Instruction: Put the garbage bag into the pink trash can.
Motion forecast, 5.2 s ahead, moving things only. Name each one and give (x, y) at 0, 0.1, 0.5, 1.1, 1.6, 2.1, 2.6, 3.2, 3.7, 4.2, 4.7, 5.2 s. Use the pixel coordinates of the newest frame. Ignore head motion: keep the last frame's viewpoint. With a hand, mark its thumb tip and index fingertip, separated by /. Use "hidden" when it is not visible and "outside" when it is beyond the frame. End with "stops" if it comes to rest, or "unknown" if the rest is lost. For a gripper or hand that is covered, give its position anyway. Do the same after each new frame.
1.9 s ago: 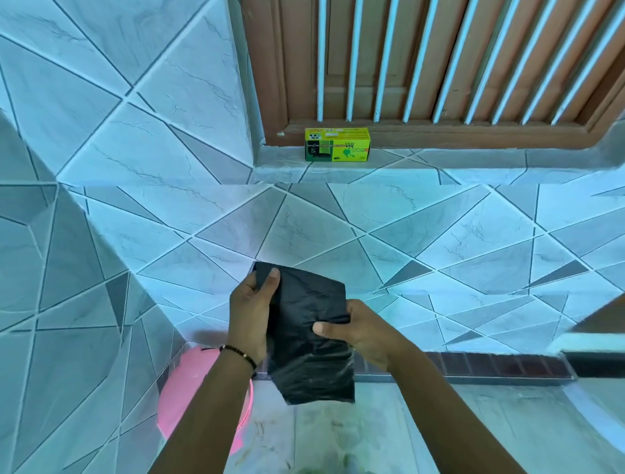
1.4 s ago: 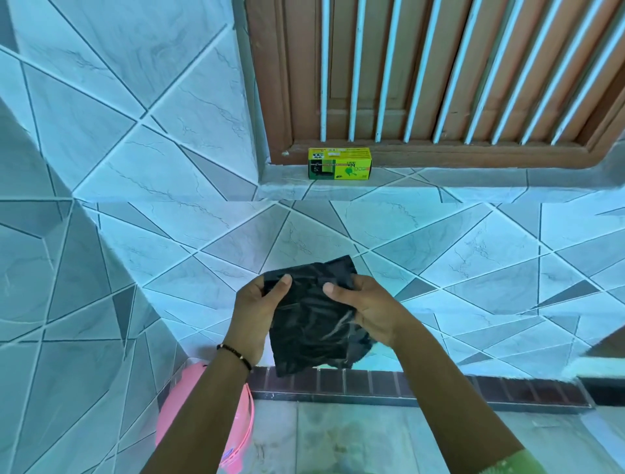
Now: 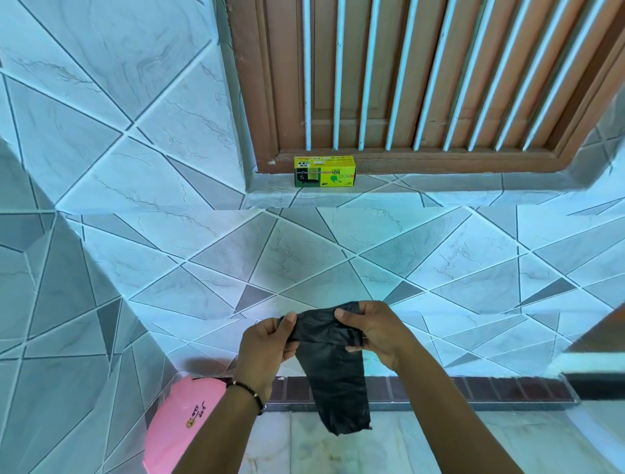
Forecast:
black garbage bag: (332, 362) (330, 362) (317, 367) (316, 368) (315, 354) (329, 379) (323, 338) (338, 360) (313, 398) (333, 397) (316, 349) (316, 346)
left hand: (294, 312)/(295, 334) (296, 312)/(292, 335) (306, 319)/(303, 333) (305, 316)/(292, 340) (286, 330)/(278, 332) (338, 328)/(324, 343) (289, 314)/(294, 315) (330, 327)/(313, 339) (326, 333)/(312, 341) (327, 327)/(334, 334) (286, 329)/(302, 325) (267, 328)/(277, 334)
right hand: (332, 312)/(331, 316) (331, 317)/(329, 320) (346, 310)/(360, 302) (338, 310)/(340, 316) (380, 289)/(376, 291) (335, 323)/(341, 324) (368, 296)/(366, 301) (330, 320)/(336, 321) (329, 313)/(342, 327) (330, 324)/(330, 332) (364, 315)/(361, 316) (378, 304)/(378, 310)

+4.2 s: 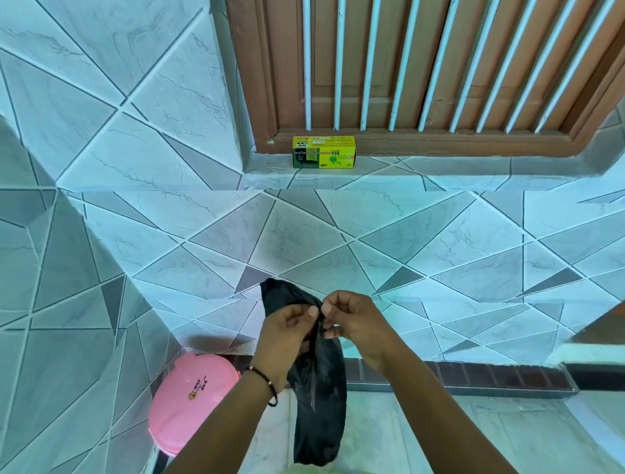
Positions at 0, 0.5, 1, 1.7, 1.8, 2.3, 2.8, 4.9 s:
black garbage bag: (319, 376) (306, 330) (307, 327) (301, 324) (302, 331) (267, 352) (238, 405) (262, 436)
left hand: (317, 308)/(323, 315) (278, 309)/(294, 306) (259, 307)/(269, 313) (279, 332)/(257, 304) (259, 337)/(252, 306) (166, 379)/(174, 340) (145, 392)/(134, 383) (153, 456)/(146, 400)
right hand: (320, 305)/(320, 313) (356, 298)/(352, 299) (370, 288)/(370, 293) (346, 329)/(322, 332) (366, 328)/(338, 331) (364, 341)/(359, 316) (356, 396)/(354, 392) (371, 372)/(367, 362)

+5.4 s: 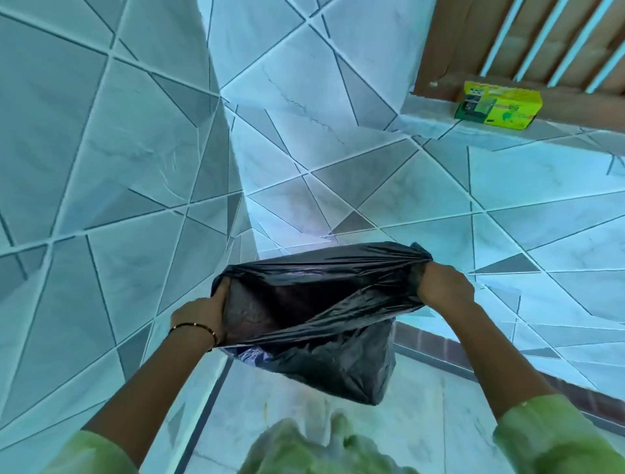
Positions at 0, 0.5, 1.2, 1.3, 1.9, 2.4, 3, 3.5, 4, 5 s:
black garbage bag: (322, 313) (304, 243) (336, 240) (345, 243) (308, 328) (292, 365) (277, 318) stops
left hand: (223, 323)/(227, 266) (198, 283)/(213, 236) (248, 297)/(267, 257) (256, 302)/(276, 271) unknown
right hand: (427, 285)/(425, 278) (397, 237)/(393, 210) (429, 263)/(436, 261) (434, 269)/(440, 264) unknown

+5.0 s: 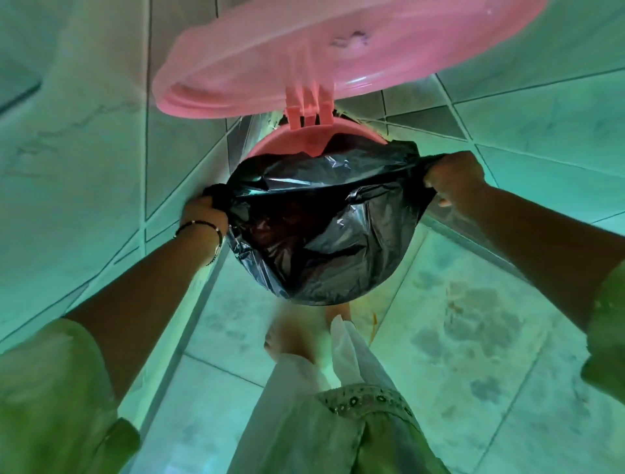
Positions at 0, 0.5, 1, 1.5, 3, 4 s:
black garbage bag: (322, 217) (323, 200) (320, 208) (325, 208) (318, 209) (331, 302)
pink trash can lid: (337, 49) (337, 49) (337, 49) (337, 49) (337, 49) (327, 182)
right hand: (421, 169)/(417, 173) (386, 126)/(386, 113) (405, 184)/(391, 192) (416, 215)/(410, 196) (399, 269)/(390, 262) (425, 233)/(427, 170)

